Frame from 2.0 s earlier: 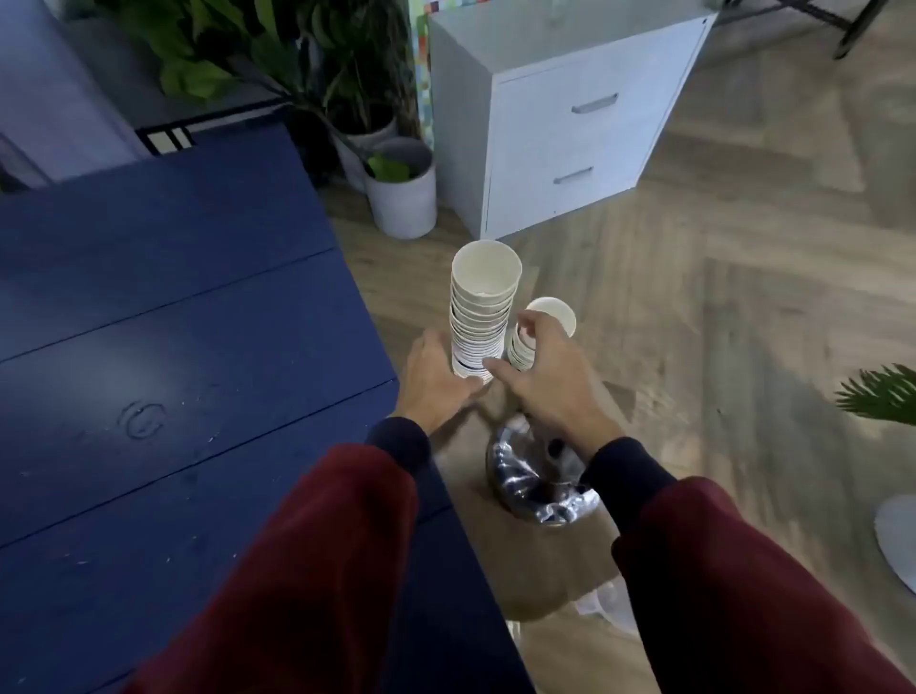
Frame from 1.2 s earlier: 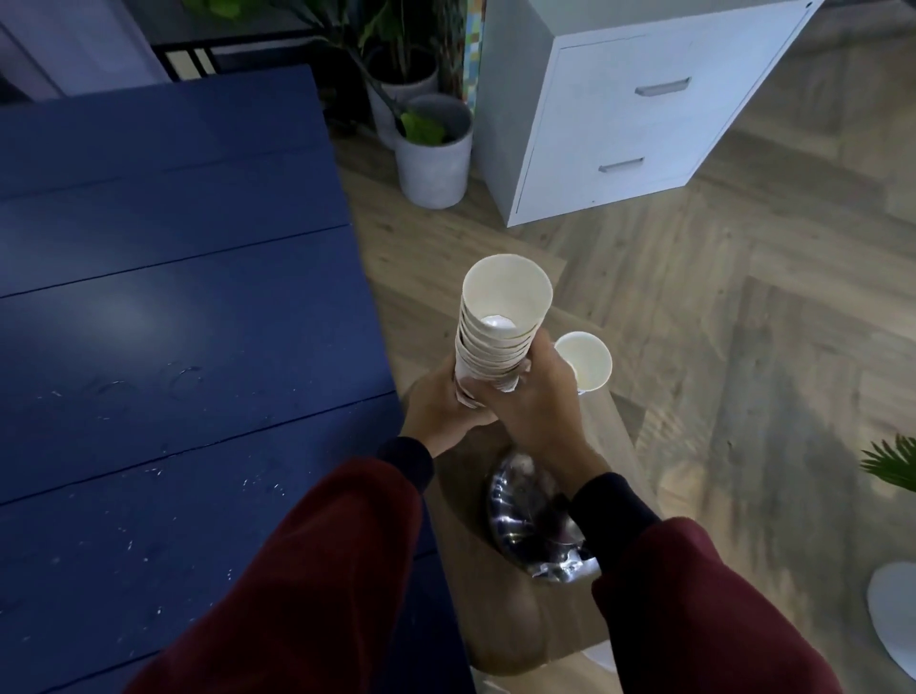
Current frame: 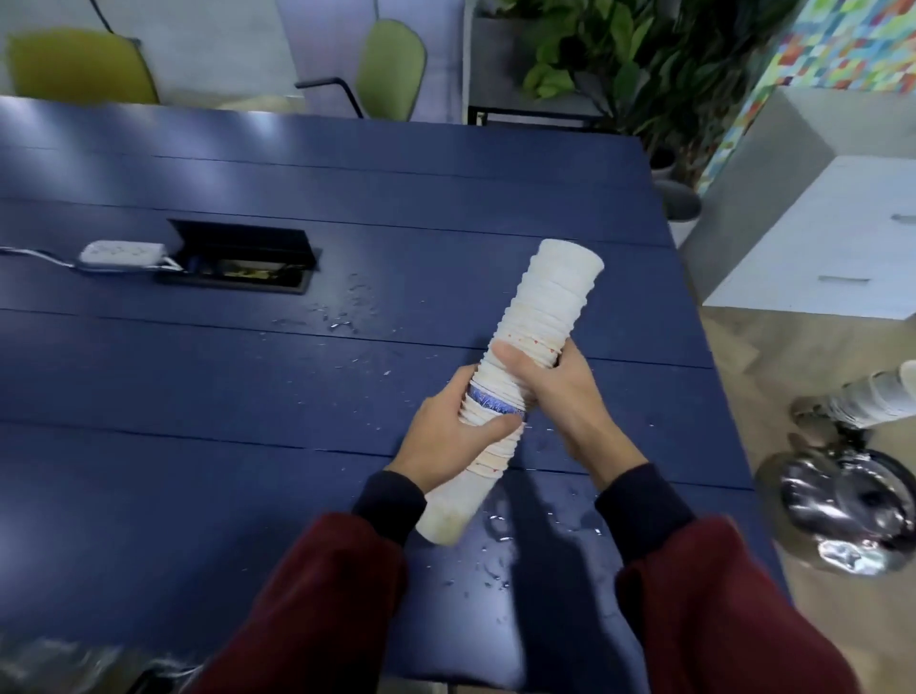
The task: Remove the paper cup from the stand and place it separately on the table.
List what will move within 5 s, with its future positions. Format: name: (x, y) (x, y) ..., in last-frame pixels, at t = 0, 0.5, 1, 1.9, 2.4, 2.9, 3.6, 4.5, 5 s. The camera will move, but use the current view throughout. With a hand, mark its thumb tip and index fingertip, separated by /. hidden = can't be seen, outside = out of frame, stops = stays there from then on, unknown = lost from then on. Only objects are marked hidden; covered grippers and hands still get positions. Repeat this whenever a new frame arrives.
tall stack of paper cups: (504, 389) (360, 451) (253, 371) stops
short stack of white paper cups: hidden (457, 277) (473, 330) (362, 420) (427, 412) (449, 395) (464, 403) (456, 397) (464, 423)
left hand: (519, 420)/(504, 384) (397, 425)/(382, 386) (284, 369)/(230, 345) (360, 383)/(370, 374) (466, 377)/(460, 341) (482, 352)/(475, 337) (508, 364)/(504, 353) (481, 341)/(486, 355) (491, 357)/(493, 391)
right hand: (495, 356)/(514, 341) (403, 303)/(437, 291) (426, 343)/(471, 326) (336, 416)/(378, 393) (488, 338)/(481, 349) (575, 313)/(572, 302) (514, 346)/(515, 371) (501, 319)/(505, 326) (573, 333)/(572, 353)

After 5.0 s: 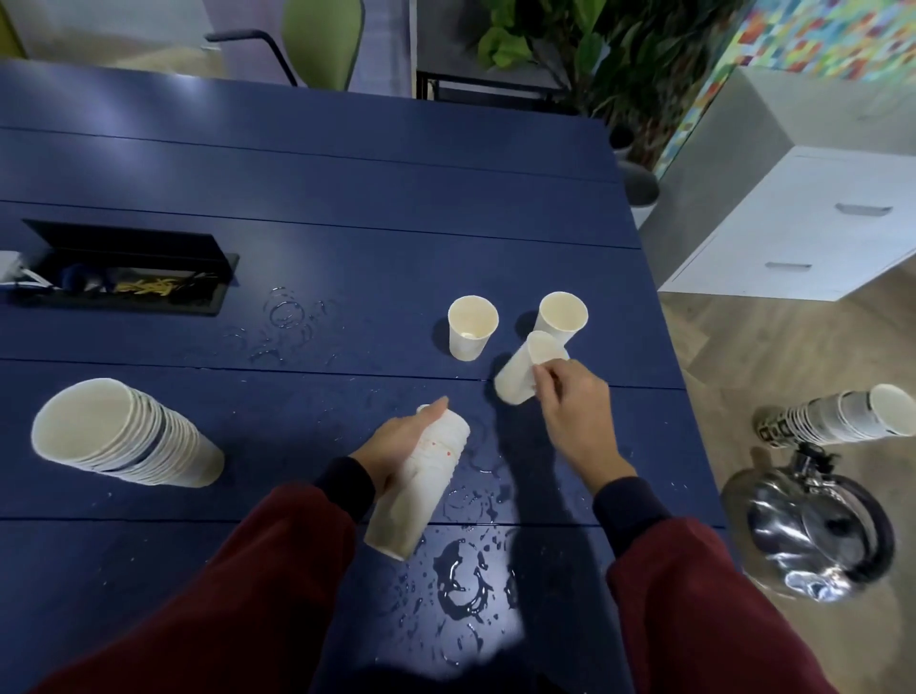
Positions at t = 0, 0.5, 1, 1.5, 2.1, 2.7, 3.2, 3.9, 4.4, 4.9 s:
short stack of white paper cups: (418, 481) (413, 461) (357, 481) (279, 467) (307, 481) (301, 480) (281, 482) (266, 491) (270, 480) (281, 452)
left hand: (448, 401)/(451, 436) (419, 378)/(446, 416) (387, 453)/(396, 443) (314, 419)/(323, 419) (350, 456)/(353, 436) (346, 462)/(334, 429) (330, 457)/(325, 430) (310, 447)/(298, 434) (305, 428)/(297, 428) (278, 384)/(304, 404)
right hand: (542, 370)/(542, 392) (504, 379)/(508, 374) (410, 370)/(417, 401) (391, 342)/(389, 324) (362, 407)/(363, 436) (366, 410)/(375, 401) (318, 409)/(319, 430) (342, 413)/(352, 391) (313, 321)/(311, 330) (296, 341)/(304, 315)

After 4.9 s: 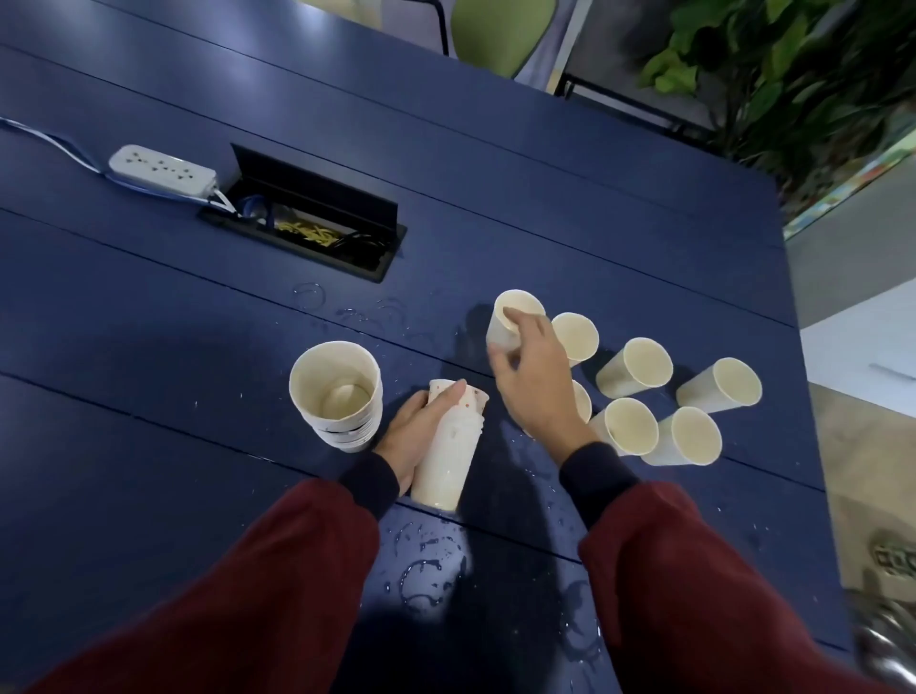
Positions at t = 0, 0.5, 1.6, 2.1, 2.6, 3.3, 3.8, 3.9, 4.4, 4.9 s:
short stack of white paper cups: (448, 446) (431, 508) (510, 592) (545, 608) (513, 595) (523, 603) hidden hidden hidden hidden
white paper cup: hidden hidden hidden hidden hidden hidden (500, 499) (505, 485) (510, 464) (510, 464)
left hand: (469, 382)/(470, 402) (473, 499)/(465, 477) (557, 611)/(530, 558) (601, 643)/(564, 566) (566, 605)/(527, 553) (571, 640)/(536, 580) (537, 525)/(503, 469) (535, 519)/(513, 457) (456, 514)/(390, 456) (373, 463)/(292, 414)
right hand: (495, 344)/(503, 318) (506, 384)/(502, 394) (619, 533)/(605, 559) (595, 567)/(596, 596) (676, 544)/(666, 542) (586, 544)/(592, 590) (617, 543)/(614, 579) (601, 552)/(592, 551) (581, 528)/(586, 508) (417, 479)/(427, 423)

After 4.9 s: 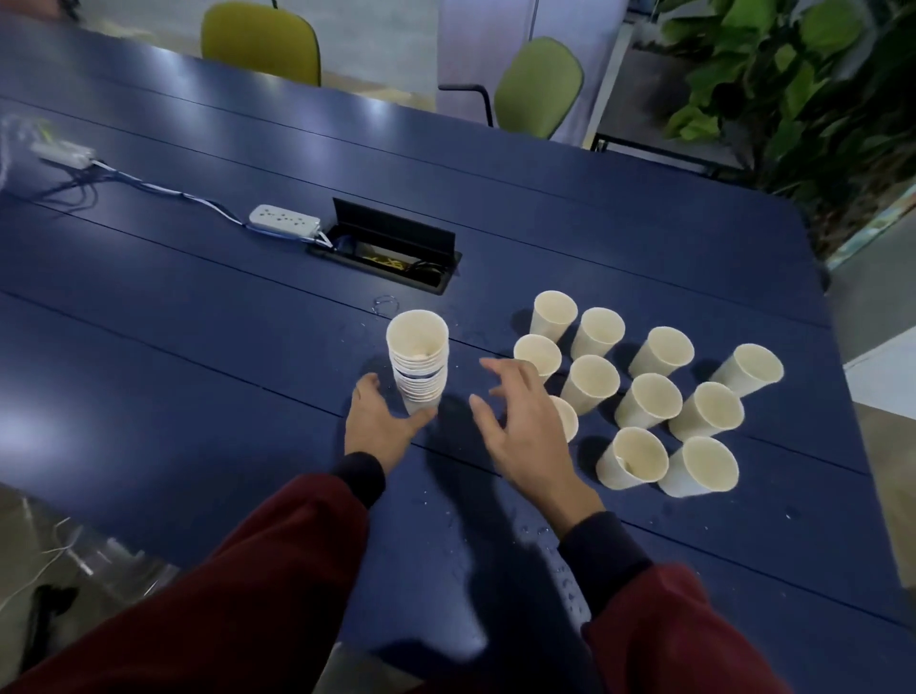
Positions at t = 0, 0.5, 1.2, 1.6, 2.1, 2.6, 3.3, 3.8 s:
tall stack of paper cups: (418, 363) (394, 364) (363, 370) (380, 377) (375, 378) (368, 393) (353, 365) (354, 378)
white paper cup: hidden hidden hidden (457, 267) (461, 281) stops
white paper cup: hidden hidden hidden hidden hidden hidden (450, 320) (422, 299)
left hand: (439, 410)/(378, 378) (407, 386)/(392, 352) (393, 349)/(394, 305) (412, 359)/(411, 320) (408, 359)/(404, 333) (405, 379)/(404, 344) (390, 353)/(381, 322) (399, 379)/(398, 330)
right hand: (474, 397)/(481, 359) (398, 329)/(403, 328) (398, 297)/(395, 317) (466, 271)/(459, 283) (448, 301)/(457, 286) (421, 332)/(429, 359) (464, 352)/(471, 338) (409, 341)/(403, 357)

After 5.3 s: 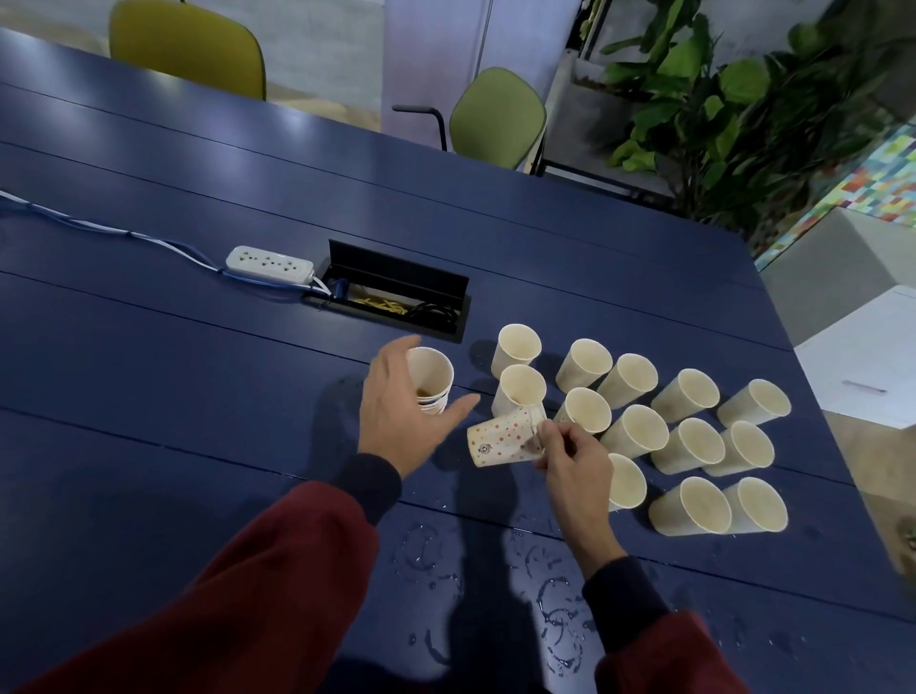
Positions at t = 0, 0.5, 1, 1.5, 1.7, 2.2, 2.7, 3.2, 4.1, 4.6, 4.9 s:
tall stack of paper cups: (426, 384) (478, 412) (475, 406) (405, 386) (408, 398) (408, 400) (408, 400) (408, 400) (401, 399) (458, 427) (505, 499)
white paper cup: (518, 391) (518, 391) (518, 391) (518, 391) (518, 391) (518, 391) (518, 391) (518, 391) (479, 377) stops
dotted paper cup: (505, 438) (497, 464) (491, 480) (489, 467) (487, 472) (489, 476) (473, 456) (474, 434) stops
left hand: (472, 400)/(424, 348) (472, 453)/(464, 396) (457, 439)/(449, 404) (427, 434)/(398, 400) (426, 445)/(400, 414) (513, 533)/(480, 467) (494, 481)/(466, 436) (494, 480)/(463, 426) (427, 432)/(393, 403) (482, 473)/(443, 412) (536, 539)/(507, 444)
right hand: (548, 421)/(537, 436) (525, 439)/(518, 458) (517, 454)/(519, 472) (514, 441)/(514, 461) (515, 444)/(517, 466) (507, 448)/(504, 466) (563, 441)/(565, 456) (548, 418)/(551, 419) (483, 384)/(491, 387) (496, 414)/(489, 419) (547, 469)/(542, 491)

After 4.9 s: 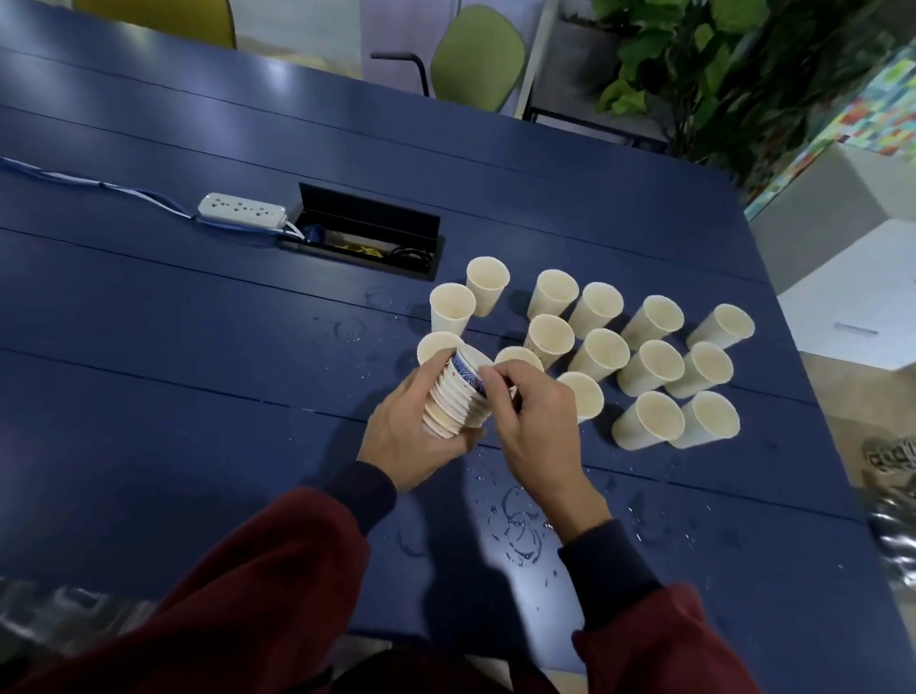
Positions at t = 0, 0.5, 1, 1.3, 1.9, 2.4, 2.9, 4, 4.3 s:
tall stack of paper cups: (452, 398) (509, 517) (495, 450) (492, 454) (487, 461) (487, 461) (487, 461) (502, 505) (456, 503)
blue and orange paper cup: hidden (594, 443) (673, 492) (634, 507) (638, 515) (714, 481) (730, 485) (722, 487) (722, 487)
blue and orange paper cup: hidden (587, 468) (664, 511) (632, 538) (630, 531) (600, 481) (610, 482) stops
left hand: (484, 433)/(456, 351) (553, 543)/(536, 470) (532, 467)/(477, 417) (536, 467)/(469, 413) (637, 556)/(608, 512) (631, 520)/(579, 466) (578, 533)/(541, 483) (552, 504)/(517, 427) (505, 503)/(482, 453)
right hand: (489, 366)/(486, 389) (644, 446)/(631, 469) (707, 510)/(690, 517) (668, 520)/(660, 529) (664, 539)/(661, 557) (749, 507)/(735, 508) (726, 509)/(720, 488) (540, 457)/(538, 472) (524, 446)/(520, 463)

